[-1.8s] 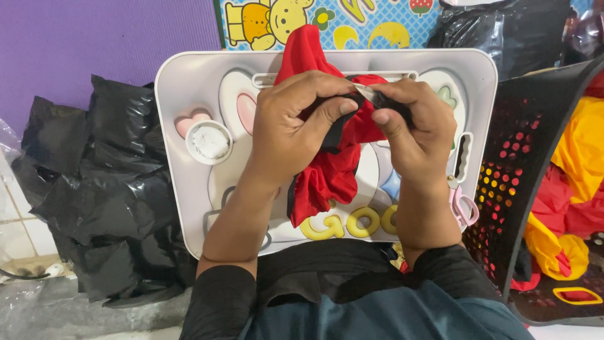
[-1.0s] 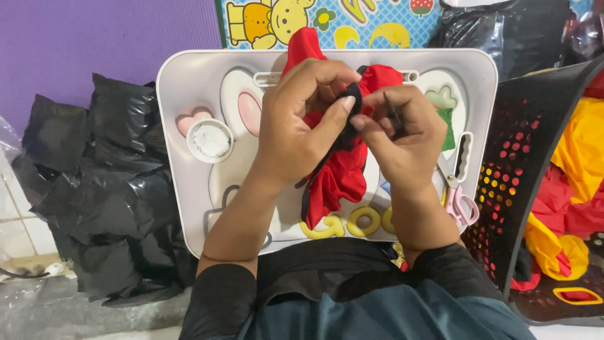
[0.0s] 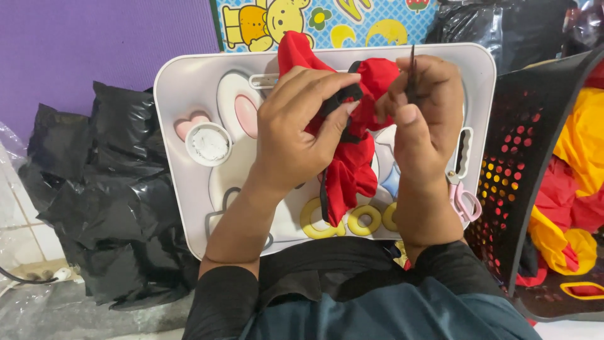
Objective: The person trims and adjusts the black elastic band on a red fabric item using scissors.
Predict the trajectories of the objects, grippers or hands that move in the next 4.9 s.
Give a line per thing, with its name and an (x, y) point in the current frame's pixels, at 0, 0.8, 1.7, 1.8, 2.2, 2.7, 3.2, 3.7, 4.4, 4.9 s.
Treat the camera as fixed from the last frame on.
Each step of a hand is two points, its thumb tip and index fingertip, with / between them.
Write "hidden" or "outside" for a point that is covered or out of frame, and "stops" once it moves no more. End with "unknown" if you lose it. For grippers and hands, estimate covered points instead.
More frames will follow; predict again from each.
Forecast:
red fabric item with black elastic trim: (343, 132) (340, 128) (336, 124) (336, 121) (338, 125) (339, 116) (344, 127) (352, 125) stops
black thread snips: (412, 83) (373, 108) (372, 105) (392, 96) (418, 98) (409, 111) (398, 114) (405, 113) (399, 121) (410, 115)
left hand: (350, 110)/(355, 81) (342, 99)/(336, 82) (336, 99)/(331, 90) (335, 101)/(328, 84) (351, 110)/(347, 73) (360, 132)/(357, 89) (350, 112)/(360, 92) (350, 122)/(359, 103) (348, 124)/(344, 117) (352, 118)/(353, 108)
right hand: (406, 106)/(407, 62) (359, 117)/(371, 89) (359, 114)/(373, 92) (378, 106)/(388, 81) (394, 111)/(414, 84) (379, 110)/(391, 104) (363, 122)/(376, 99) (380, 103)/(378, 105) (369, 121)/(368, 114) (374, 113)/(374, 109)

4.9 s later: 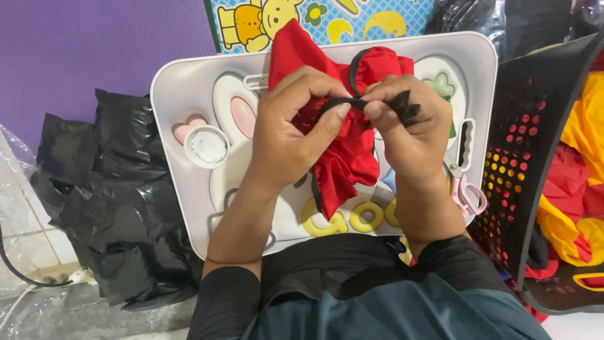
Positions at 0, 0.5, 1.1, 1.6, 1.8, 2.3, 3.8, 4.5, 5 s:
black thread snips: (405, 108) (410, 103) (370, 91) (379, 91) (385, 88) (372, 94) (378, 89) (374, 93) (368, 96)
left hand: (344, 113)/(344, 104) (341, 117)/(348, 107) (322, 100)/(334, 92) (322, 105)/(335, 92) (321, 103)/(334, 97) (325, 103)/(336, 97) (324, 102)/(337, 86) (324, 100)/(337, 94) (322, 99)/(334, 98)
right hand: (368, 107)/(368, 104) (367, 108)/(377, 96) (356, 102)/(366, 76) (366, 102)/(378, 76) (372, 95)/(383, 76) (364, 102)/(373, 79) (367, 97)/(378, 76) (360, 101)/(372, 82) (355, 107)/(364, 84)

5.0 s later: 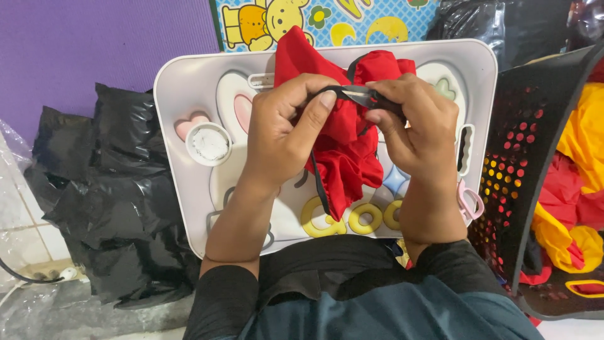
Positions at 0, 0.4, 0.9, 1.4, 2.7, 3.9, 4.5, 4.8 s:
black thread snips: (375, 99) (389, 98) (392, 99) (391, 99) (382, 98) (370, 99) stops
left hand: (331, 100)/(342, 99) (330, 100)/(342, 102) (329, 98)/(340, 102) (329, 99)/(341, 103) (323, 95)/(338, 94) (332, 101)/(335, 89) (338, 106)/(340, 91) (339, 106)/(342, 91)
right hand: (361, 109)/(371, 87) (374, 112)/(381, 84) (379, 112)/(388, 89) (377, 111)/(386, 87) (367, 107)/(380, 88) (356, 109)/(371, 93) (364, 114)/(374, 89) (367, 106)/(378, 90)

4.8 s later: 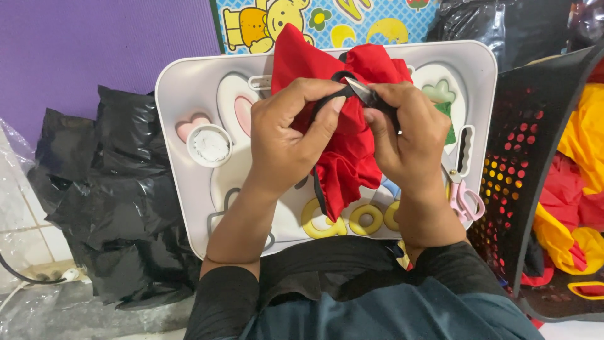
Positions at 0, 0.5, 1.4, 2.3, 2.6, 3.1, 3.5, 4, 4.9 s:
black thread snips: (373, 99) (388, 99) (369, 110) (378, 108) (370, 111) (416, 91) (397, 130) (399, 163) (401, 158)
left hand: (337, 107)/(340, 93) (333, 104)/(336, 98) (335, 111)/(344, 110) (329, 107)/(339, 111) (332, 111)/(340, 114) (335, 111)/(347, 108) (340, 119)/(341, 103) (351, 117)/(353, 110) (356, 116)/(362, 121)
right hand: (365, 107)/(376, 91) (373, 112)/(380, 91) (353, 122)/(367, 97) (362, 123)/(373, 94) (355, 123)/(366, 100) (417, 103)/(418, 79) (362, 108)/(382, 108) (375, 110)/(395, 128) (375, 116)/(392, 124)

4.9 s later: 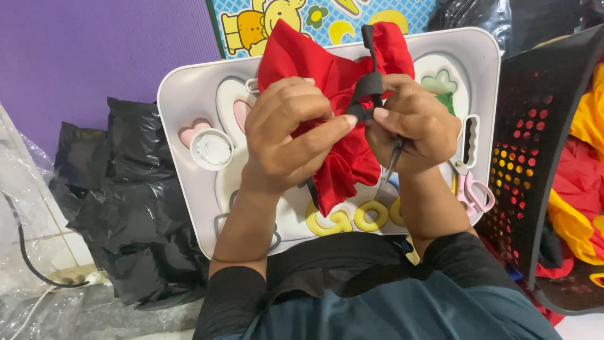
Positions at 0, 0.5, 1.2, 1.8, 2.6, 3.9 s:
red fabric item with black elastic trim: (343, 113) (340, 110) (338, 111) (340, 116) (334, 117) (330, 124)
black thread snips: (395, 154) (390, 155) (385, 155) (390, 135) (420, 123) (369, 116)
left hand: (344, 114)/(349, 120) (346, 113)/(344, 121) (343, 110)/(331, 127) (339, 112)/(329, 127) (333, 107)/(320, 125) (326, 103)/(314, 119)
right hand: (368, 112)/(384, 120) (363, 116)/(379, 121) (357, 122)/(376, 123) (364, 115)/(371, 114) (390, 110)/(404, 126) (369, 129)/(385, 102)

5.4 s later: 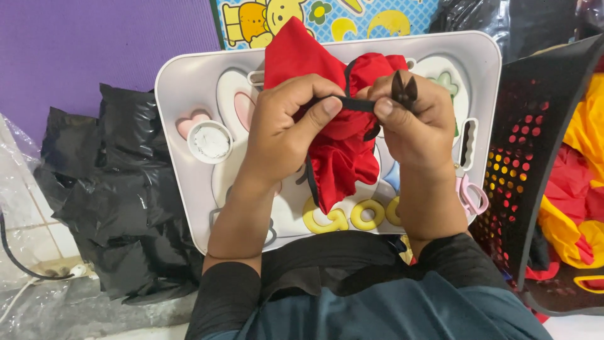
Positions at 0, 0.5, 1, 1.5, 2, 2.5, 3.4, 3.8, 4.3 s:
red fabric item with black elastic trim: (342, 121) (340, 128) (344, 129) (348, 125) (349, 130) (348, 128) (345, 120) (339, 113) (349, 96)
black thread snips: (405, 93) (405, 95) (444, 105) (426, 98) (457, 87) (457, 94) (430, 104) (394, 140) (426, 154)
left hand: (339, 104)/(342, 107) (329, 101)/(346, 111) (351, 112)/(354, 112) (346, 102)/(345, 95) (322, 101)/(331, 113) (321, 117)/(331, 115) (337, 115)/(344, 104) (330, 94)/(324, 111) (312, 95)/(297, 129)
right hand: (382, 109)/(377, 102) (382, 111)/(377, 107) (399, 106)/(405, 86) (391, 104)/(387, 94) (412, 95)/(413, 87) (410, 100)/(407, 93) (385, 99)/(392, 91) (379, 87)/(388, 92) (418, 87)/(432, 102)

